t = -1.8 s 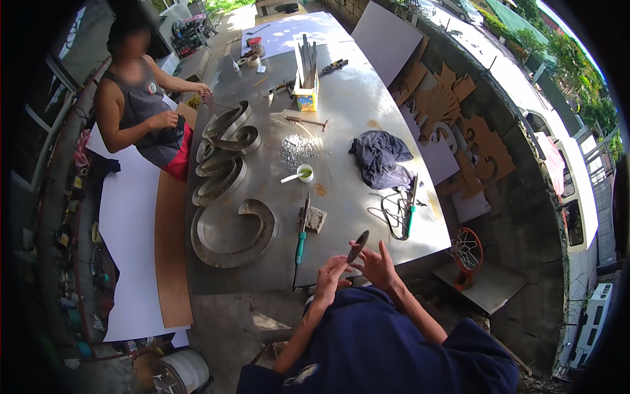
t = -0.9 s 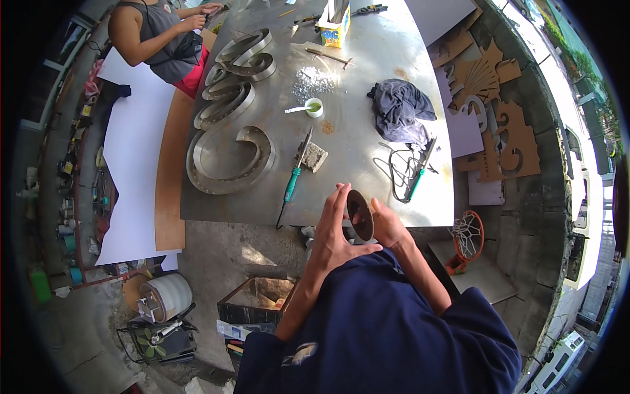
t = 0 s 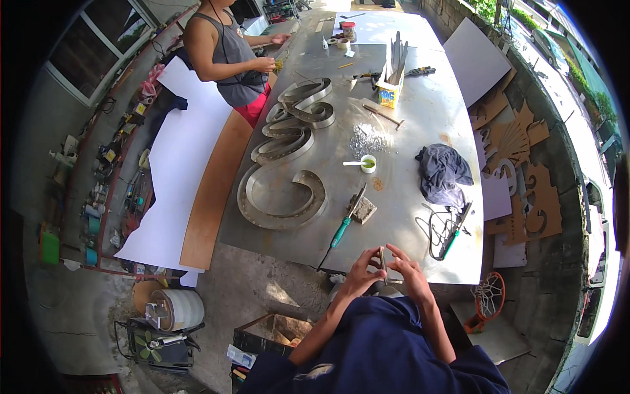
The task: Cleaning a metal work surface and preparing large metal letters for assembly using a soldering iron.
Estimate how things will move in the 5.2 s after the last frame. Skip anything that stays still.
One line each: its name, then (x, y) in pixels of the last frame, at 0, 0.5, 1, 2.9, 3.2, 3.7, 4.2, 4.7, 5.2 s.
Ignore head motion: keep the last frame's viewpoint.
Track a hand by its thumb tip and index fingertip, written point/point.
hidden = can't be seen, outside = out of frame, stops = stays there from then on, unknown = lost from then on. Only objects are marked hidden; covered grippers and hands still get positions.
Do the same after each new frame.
round grinding disc: (383, 264) (341, 254) (303, 254) (395, 251) (394, 242) (404, 240) (397, 251) stops
left hand: (386, 272)/(383, 250) (341, 263)/(356, 269) (315, 276)/(324, 266) (353, 344)/(357, 344) (349, 348)/(351, 351) (325, 349)/(329, 351) (311, 345)/(313, 348) (305, 335)/(307, 338) (312, 333)/(313, 335)
right hand: (399, 259)/(384, 264) (383, 243)/(358, 239) (352, 242)/(337, 237) (405, 244)/(400, 245) (404, 234)/(398, 236) (418, 230)/(410, 236) (405, 272)/(401, 279) (397, 306)/(399, 314) (396, 319)/(395, 323)

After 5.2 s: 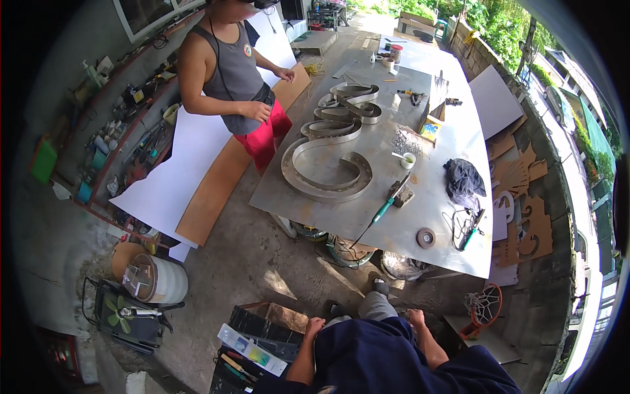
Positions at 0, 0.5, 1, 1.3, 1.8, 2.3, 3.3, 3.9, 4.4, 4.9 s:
round grinding disc: (425, 237) (425, 237) (424, 240) (421, 242) (418, 242) (417, 240) (424, 233) (437, 216) stops
left hand: (325, 319)/(324, 322) (324, 331)/(323, 336) (349, 312)/(347, 314) (353, 305)/(352, 306) (353, 308)/(350, 309) (347, 310)/(345, 311) (329, 320)/(329, 324) (301, 310)/(305, 313) (242, 287)/(245, 287) (227, 282)/(230, 284)
right hand: (412, 309)/(410, 314) (420, 274)/(422, 273) (416, 257)/(430, 228) (416, 255)/(427, 229) (416, 251)/(428, 230) (414, 245)/(430, 227) (418, 237)/(438, 223) (366, 266)/(366, 260) (280, 244)/(280, 241) (256, 239)/(256, 239)

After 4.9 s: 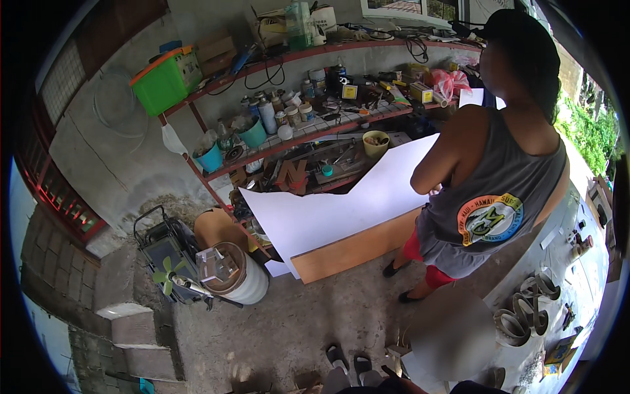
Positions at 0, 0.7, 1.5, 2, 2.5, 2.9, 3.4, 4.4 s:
left hand: (312, 377)/(314, 380) (282, 315)/(283, 317) (277, 318)/(275, 320) (280, 244)/(281, 247) (271, 256)/(273, 260) (266, 287)/(269, 289) (273, 282)/(278, 282) outside
right hand: (372, 369)/(372, 367) (375, 342)/(375, 343) (323, 270)/(326, 274) (346, 260)/(348, 263) (332, 260)/(338, 260) (334, 270)/(336, 271) (334, 273)/(335, 271) (273, 323)/(276, 325)

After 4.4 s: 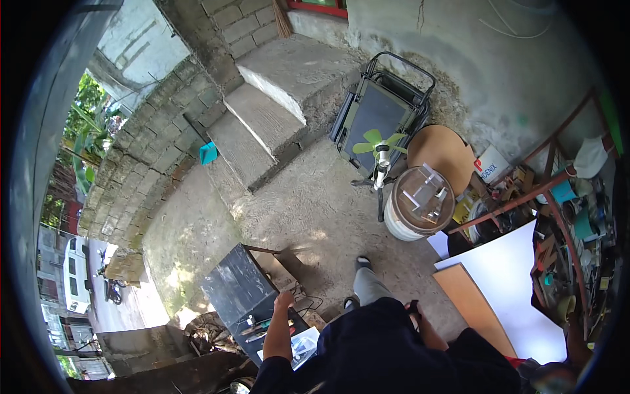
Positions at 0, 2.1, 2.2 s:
left hand: (291, 298)/(290, 296) (270, 82)/(270, 82) (270, 77)/(270, 77)
right hand: (405, 305)/(404, 307) (253, 97)/(270, 89) (254, 93)/(272, 85)

